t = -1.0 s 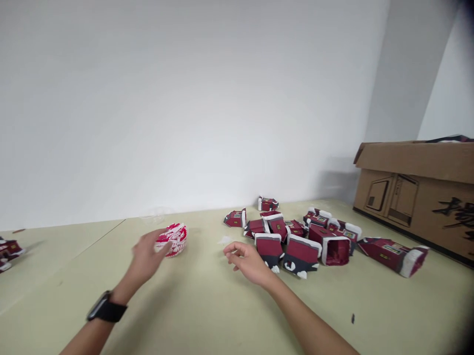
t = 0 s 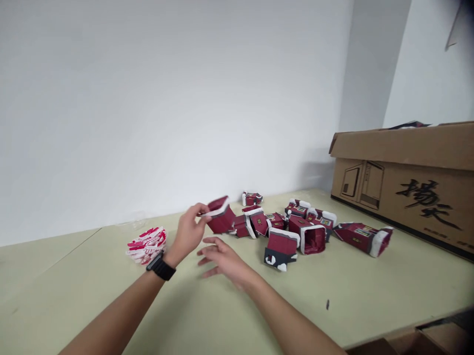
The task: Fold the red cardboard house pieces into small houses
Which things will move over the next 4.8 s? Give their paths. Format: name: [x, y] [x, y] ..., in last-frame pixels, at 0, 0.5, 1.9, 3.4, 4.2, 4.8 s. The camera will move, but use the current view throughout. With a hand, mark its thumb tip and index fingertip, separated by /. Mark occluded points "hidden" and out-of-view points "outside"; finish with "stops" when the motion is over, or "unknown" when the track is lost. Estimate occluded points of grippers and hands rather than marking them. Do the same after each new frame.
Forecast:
red cardboard house: [221, 215] [205, 242] [215, 239] [202, 260] stops
red and white striped awning piece: hidden hidden [137, 246] [193, 256] stops
left hand: [210, 217]/[210, 218] [198, 256]/[207, 256] [141, 245]/[130, 255] [197, 247]/[191, 263] [195, 244]/[194, 264] [196, 244]/[194, 266]
right hand: [201, 250]/[202, 245] [221, 227]/[209, 230] [228, 222]/[218, 229] [198, 270]/[210, 230] [196, 272]/[208, 229] [197, 276]/[206, 231]

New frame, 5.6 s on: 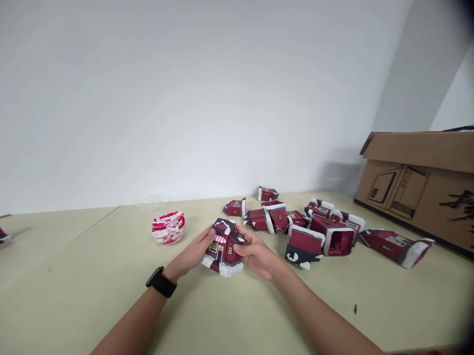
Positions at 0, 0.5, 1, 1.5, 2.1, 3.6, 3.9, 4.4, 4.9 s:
red cardboard house: [225, 248] [226, 250] [238, 246] [194, 293] outside stops
red cardboard house: [305, 247] [305, 247] [305, 247] [305, 247] [305, 247] [287, 260] [285, 264] [254, 263] [250, 265]
red and white striped awning piece: [221, 240] [222, 246] [224, 246] [181, 295] hidden hidden hidden hidden hidden
red and white striped awning piece: hidden hidden hidden hidden hidden [172, 218] [179, 220] [187, 225] [202, 233]
left hand: [218, 228]/[224, 230] [227, 235]/[221, 236] [231, 242]/[224, 232] [190, 292]/[179, 266] [50, 274]/[33, 267] [168, 216]/[170, 215] [175, 218]/[180, 219] [193, 224]/[190, 228] [205, 231]/[206, 238]
right hand: [232, 248]/[226, 228] [223, 246]/[225, 232] [225, 246]/[228, 229] [235, 230]/[232, 225] [233, 234]/[231, 231] [276, 225]/[273, 222] [261, 231]/[256, 228] [253, 239]/[250, 232] [254, 287]/[241, 241]

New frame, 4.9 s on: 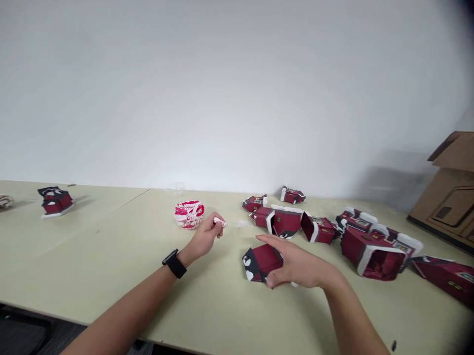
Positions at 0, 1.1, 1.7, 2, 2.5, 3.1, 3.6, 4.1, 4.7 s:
red cardboard house: [266, 262] [249, 244] [250, 239] stops
red and white striped awning piece: [219, 222] [238, 242] [237, 238] stops
left hand: [222, 220]/[222, 227] [239, 241]/[238, 240] [238, 235]/[236, 237] [237, 234]/[236, 235] [236, 232]/[235, 234] [237, 234]/[235, 233] stops
right hand: [267, 285]/[257, 236] [252, 236]/[249, 221] [256, 230]/[253, 224] [256, 230]/[251, 225] [256, 230]/[252, 223] [252, 233]/[250, 222] stops

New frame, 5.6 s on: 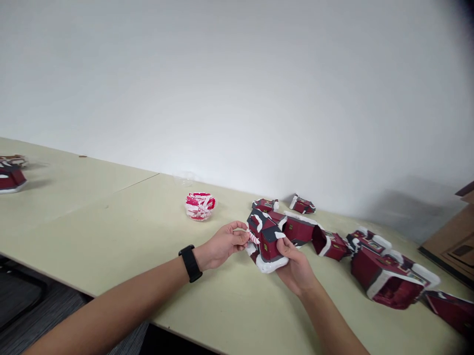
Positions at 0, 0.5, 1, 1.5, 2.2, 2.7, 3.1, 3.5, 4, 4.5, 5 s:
red cardboard house: [267, 242] [264, 240] [267, 242] [285, 255] [359, 264] [290, 272] [113, 185] [143, 170] stops
red cardboard house: hidden hidden hidden [275, 219] [275, 219] [275, 219] [275, 219] [275, 219] [278, 216] [261, 207] [273, 221]
red and white striped awning piece: [253, 237] [251, 235] [256, 232] [256, 248] [256, 249] [209, 253] hidden hidden hidden hidden hidden
left hand: [255, 236]/[248, 232] [253, 233]/[247, 232] [254, 230]/[260, 227] [262, 249]/[252, 233] [261, 254]/[258, 232] [215, 256]/[214, 234] [128, 188]/[108, 178] [264, 235]/[266, 216] [280, 223]/[277, 216] [255, 203]/[257, 201] [262, 226]/[267, 224]
right hand: [276, 237]/[267, 225] [272, 238]/[266, 223] [280, 227]/[259, 227] [258, 244]/[260, 228] [255, 253]/[256, 229] [271, 230]/[262, 220] [263, 231]/[256, 226] [278, 233]/[271, 229] [295, 231]/[289, 226] [292, 228]/[290, 225] [288, 220]/[271, 220]

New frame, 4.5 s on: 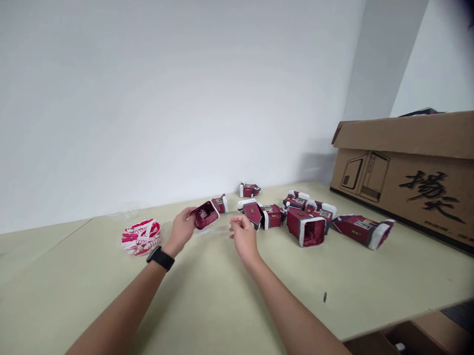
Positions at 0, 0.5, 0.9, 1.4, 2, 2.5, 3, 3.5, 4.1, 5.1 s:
red cardboard house: [205, 214] [211, 226] [205, 228] [208, 233] [214, 234] [214, 233] [209, 238] [200, 247] stops
red and white striped awning piece: hidden hidden hidden hidden hidden [149, 228] [196, 235] [197, 234] [199, 236] [204, 242]
left hand: [197, 214]/[201, 209] [202, 235]/[210, 230] [206, 232]/[197, 221] [192, 227]/[213, 236] [155, 230]/[150, 236] [148, 228]/[151, 229] [200, 236]/[203, 237] [196, 237]/[200, 236] [194, 236]/[201, 240] [206, 243]/[204, 228]
right hand: [232, 223]/[231, 220] [219, 220]/[209, 225] [213, 229]/[212, 226] [209, 231]/[206, 226] [210, 232]/[215, 224] [210, 231]/[215, 225] [206, 236]/[207, 229] [203, 242]/[198, 243] [205, 239]/[200, 241] [203, 242]/[205, 233]

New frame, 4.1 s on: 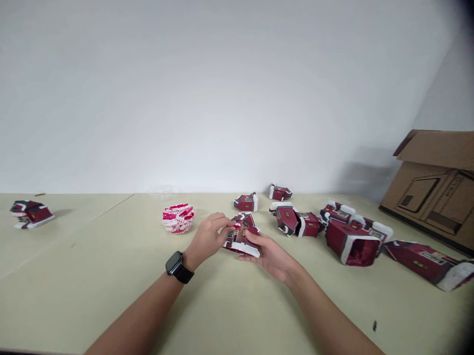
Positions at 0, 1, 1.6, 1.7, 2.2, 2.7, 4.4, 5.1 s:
red cardboard house: [242, 235] [243, 238] [243, 240] [236, 242] [99, 255] [4, 232] stops
red cardboard house: [285, 218] [285, 218] [285, 218] [285, 218] [285, 218] [285, 218] [272, 217] [251, 243]
red and white striped awning piece: [235, 226] [240, 233] [239, 237] [232, 239] [98, 254] hidden hidden hidden
left hand: [230, 226]/[236, 231] [244, 234]/[239, 219] [243, 242]/[241, 224] [236, 241]/[233, 225] [99, 258]/[90, 244] [107, 249]/[100, 233] [186, 214]/[185, 218] [207, 219]/[209, 220]
right hand: [244, 230]/[236, 231] [242, 233]/[240, 224] [239, 239]/[239, 223] [240, 234]/[239, 221] [242, 232]/[240, 223] [242, 237]/[239, 229] [270, 224]/[279, 218] [248, 234]/[255, 215]

